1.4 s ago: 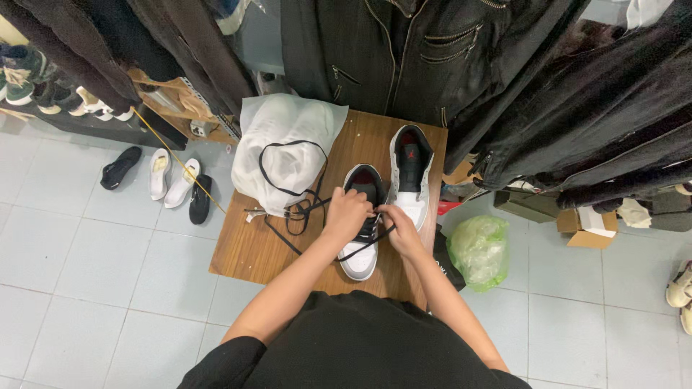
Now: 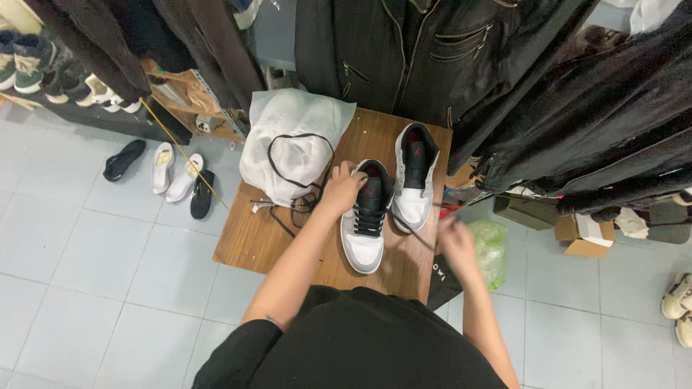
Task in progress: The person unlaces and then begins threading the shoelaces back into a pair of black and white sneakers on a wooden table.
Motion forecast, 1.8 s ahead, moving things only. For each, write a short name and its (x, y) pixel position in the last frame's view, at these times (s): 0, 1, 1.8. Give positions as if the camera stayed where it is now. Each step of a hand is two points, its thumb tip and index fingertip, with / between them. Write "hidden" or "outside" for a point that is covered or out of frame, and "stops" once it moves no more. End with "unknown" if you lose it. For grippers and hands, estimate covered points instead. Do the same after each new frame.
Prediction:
black shoelace: (404, 226) (370, 223) (342, 203)
left hand: (368, 182)/(366, 172) (346, 208)/(351, 191) (291, 191)/(302, 184)
right hand: (439, 227)/(440, 232) (381, 193)/(388, 177) (359, 213)/(362, 207)

